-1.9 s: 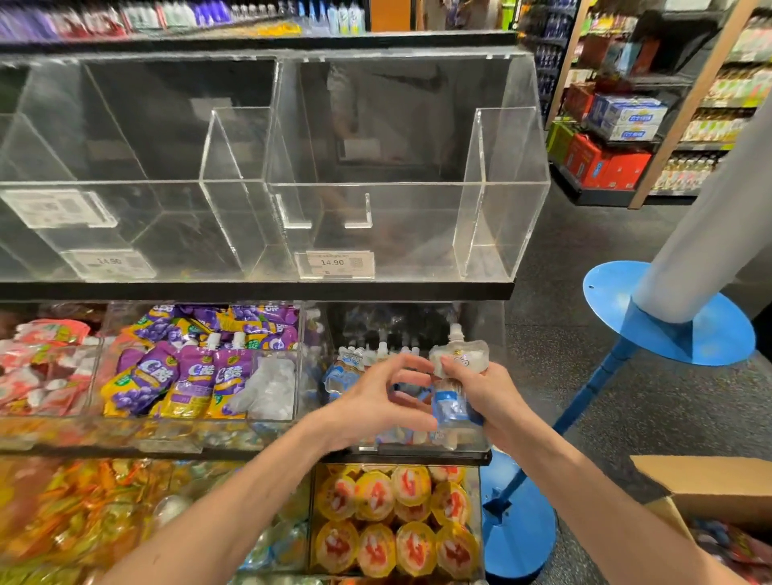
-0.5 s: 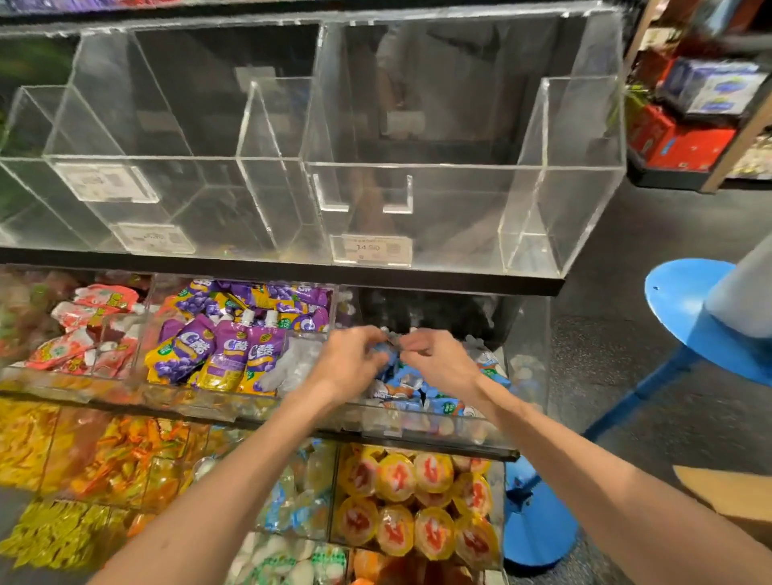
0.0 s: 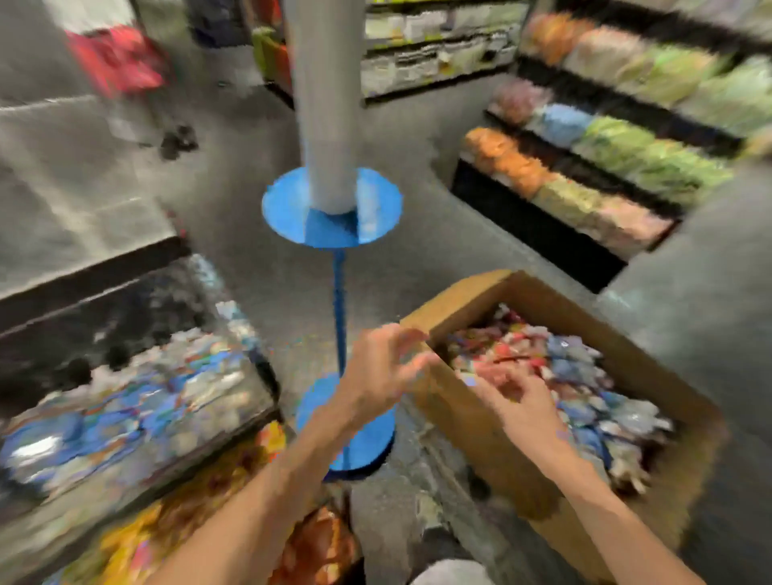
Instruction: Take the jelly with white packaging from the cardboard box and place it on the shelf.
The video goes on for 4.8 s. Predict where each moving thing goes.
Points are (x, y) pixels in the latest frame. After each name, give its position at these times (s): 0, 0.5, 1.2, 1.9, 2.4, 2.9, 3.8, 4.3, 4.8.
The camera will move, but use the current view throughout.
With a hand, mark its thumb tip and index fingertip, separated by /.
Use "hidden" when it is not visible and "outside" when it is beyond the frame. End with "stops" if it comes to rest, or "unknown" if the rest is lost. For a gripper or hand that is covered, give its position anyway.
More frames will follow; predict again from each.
bunch of white and blue jelly pouches: hidden (565, 424) (560, 438) (560, 377) (423, 321) (166, 476) (136, 376) (136, 396) (145, 370)
left hand: (433, 356)/(425, 342) (544, 411)/(532, 395) (526, 447)/(537, 434) (542, 362)/(535, 344) (398, 311)/(379, 280) (150, 451)/(114, 418) (126, 341)/(105, 342) (89, 322)/(91, 355) outside
right hand: (474, 385)/(474, 379) (589, 439)/(597, 435) (562, 436)/(582, 433) (586, 398)/(599, 402) (443, 319)/(445, 279) (211, 401)/(169, 429) (127, 295)/(106, 338) (127, 323)/(117, 358) (163, 291)/(120, 335)

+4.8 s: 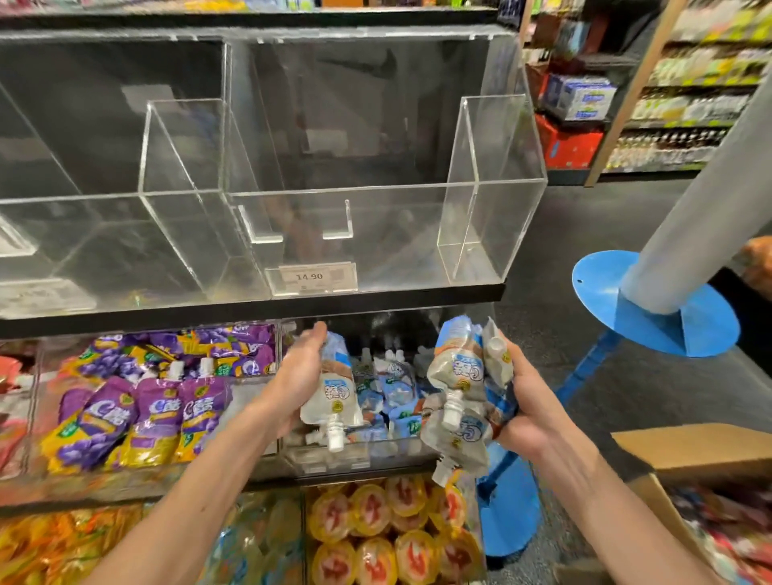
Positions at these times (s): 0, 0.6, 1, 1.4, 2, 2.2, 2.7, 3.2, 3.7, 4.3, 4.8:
bunch of white and blue jelly pouches: (464, 392) (521, 379) (520, 379) (499, 386) (428, 397) (404, 394) (426, 384) (425, 389) (428, 393) (429, 397) (410, 389)
left hand: (325, 323)/(333, 337) (424, 377)/(446, 346) (416, 379)/(444, 371) (415, 378)/(438, 357) (381, 335)/(416, 367) (403, 341)/(395, 354) (347, 367)/(348, 328) (361, 378)/(370, 356) (362, 386)/(377, 366) (318, 401)/(373, 371) (429, 389)/(425, 382)
right hand: (489, 330)/(451, 353) (569, 333)/(503, 329) (558, 320)/(508, 332) (528, 324)/(485, 344) (451, 335)/(411, 354) (419, 333)/(390, 351) (444, 317)/(431, 337) (441, 322)/(427, 344) (438, 328)/(419, 345) (440, 330)/(421, 347) (416, 319)/(397, 340)

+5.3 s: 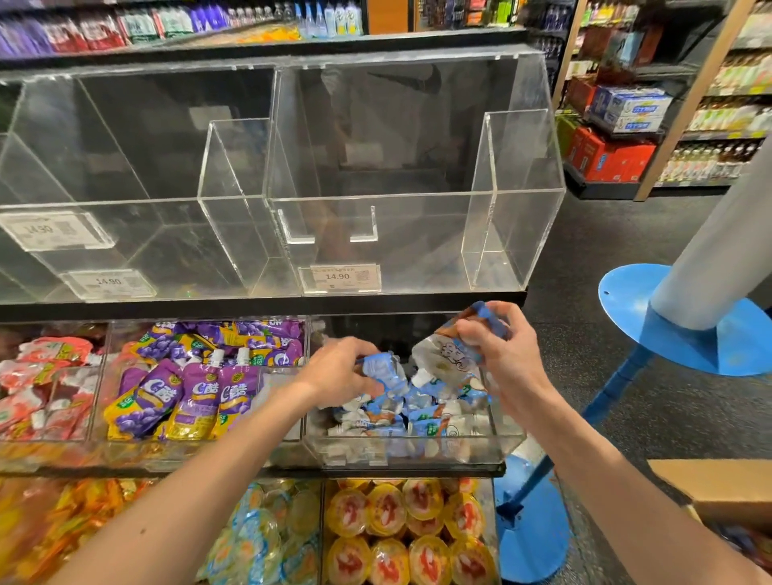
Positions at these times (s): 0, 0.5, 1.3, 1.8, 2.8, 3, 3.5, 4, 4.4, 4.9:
bunch of white and blue jelly pouches: (451, 353) (431, 359) (385, 367) (396, 388) hidden hidden hidden hidden hidden hidden
left hand: (386, 389)/(385, 368) (383, 387)/(411, 354) (354, 373)/(369, 349) (380, 358)/(383, 353) outside outside outside/(749, 580) outside/(771, 579) outside outside
right hand: (455, 328)/(473, 315) (437, 363)/(447, 337) (394, 359)/(391, 344) (425, 387)/(423, 376) outside outside outside outside outside outside

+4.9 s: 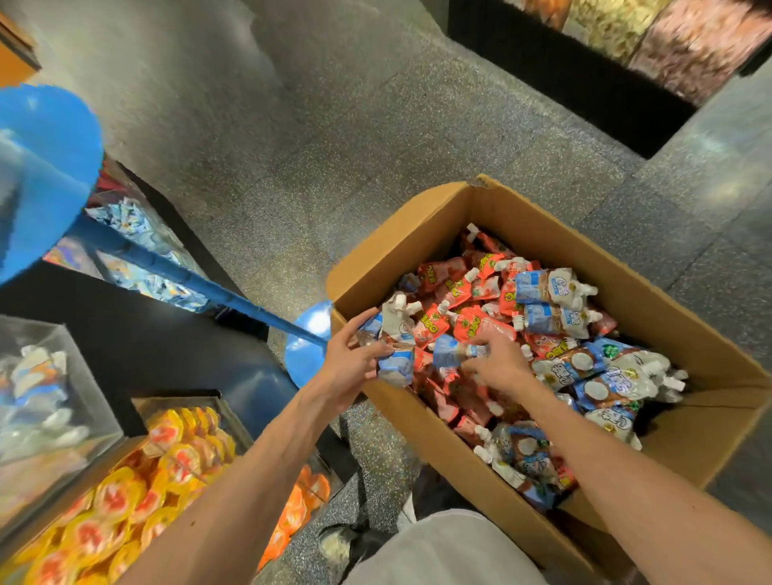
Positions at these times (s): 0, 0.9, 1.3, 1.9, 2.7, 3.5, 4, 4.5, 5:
bunch of white and blue jelly pouches: (413, 346) outside outside outside outside outside outside outside outside
left hand: (391, 355)/(385, 316) outside outside outside outside outside outside outside outside
right hand: (464, 364)/(468, 345) outside outside outside outside outside outside outside outside

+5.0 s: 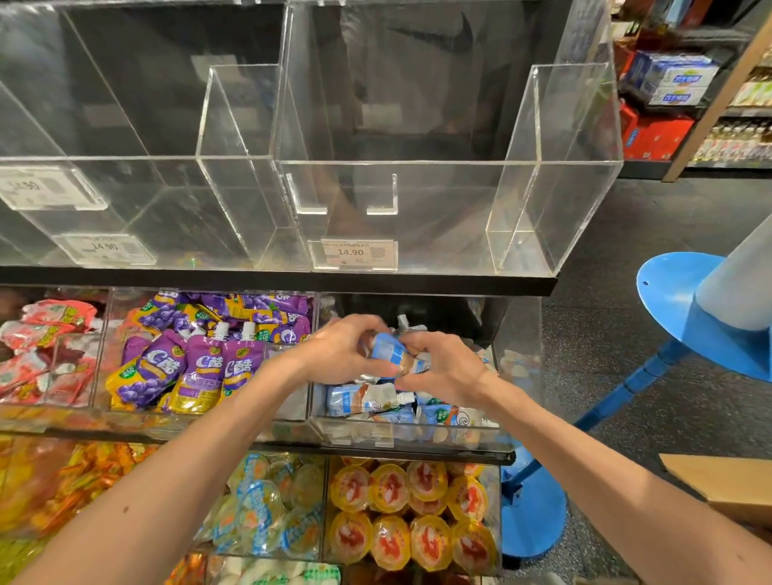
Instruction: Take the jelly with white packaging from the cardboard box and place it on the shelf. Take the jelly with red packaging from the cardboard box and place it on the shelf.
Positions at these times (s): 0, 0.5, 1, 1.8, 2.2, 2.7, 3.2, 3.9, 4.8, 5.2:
bunch of white and blue jelly pouches: (396, 353) (375, 381) (391, 385) hidden hidden hidden hidden hidden hidden hidden
bunch of red jelly pouches: hidden hidden hidden outside outside outside outside outside (433, 522) outside
left hand: (401, 369)/(394, 341) (340, 387)/(345, 377) (377, 371)/(376, 365) outside outside outside outside outside (409, 494)/(391, 466) outside
right hand: (392, 380)/(389, 350) (374, 409)/(372, 383) (397, 398)/(399, 386) outside outside outside outside outside outside/(427, 490) outside

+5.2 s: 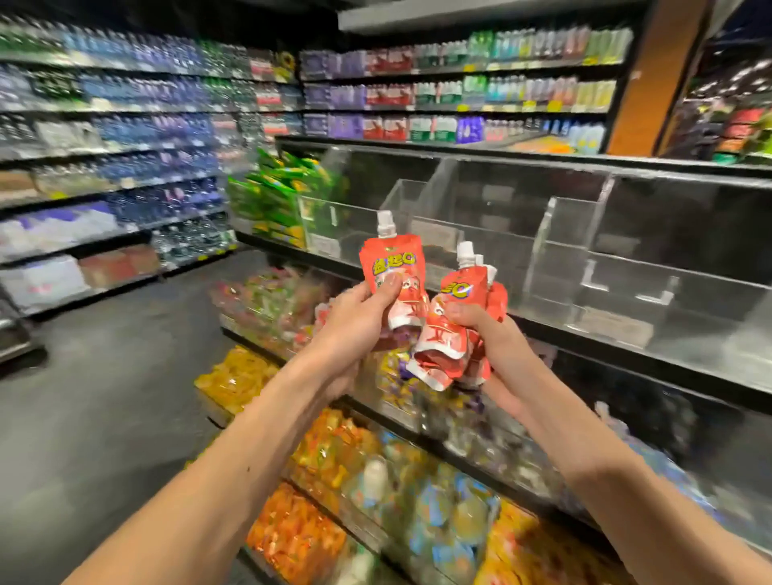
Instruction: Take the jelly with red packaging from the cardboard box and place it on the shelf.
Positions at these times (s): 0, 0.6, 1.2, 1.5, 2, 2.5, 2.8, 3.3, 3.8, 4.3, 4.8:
bunch of red jelly pouches: (432, 308) (328, 204) (337, 162) (359, 180) (378, 215) (374, 218) (372, 212) (379, 223) (373, 236) (371, 241) (378, 247)
left hand: (400, 279)/(418, 291) (311, 204)/(310, 190) (319, 173)/(330, 151) (331, 195)/(344, 187) (358, 226)/(350, 218) (337, 239)/(340, 228) (348, 223)/(359, 215) (357, 229)/(369, 218) (344, 238)/(359, 236) (361, 233)/(376, 234) (354, 243)/(370, 245)
right hand: (441, 315)/(436, 304) (314, 204)/(319, 200) (326, 153)/(333, 162) (338, 168)/(379, 171) (361, 207)/(390, 199) (361, 208)/(382, 207) (356, 203)/(380, 208) (370, 217)/(381, 220) (367, 227)/(387, 230) (387, 237)/(388, 236) (396, 233)/(406, 230)

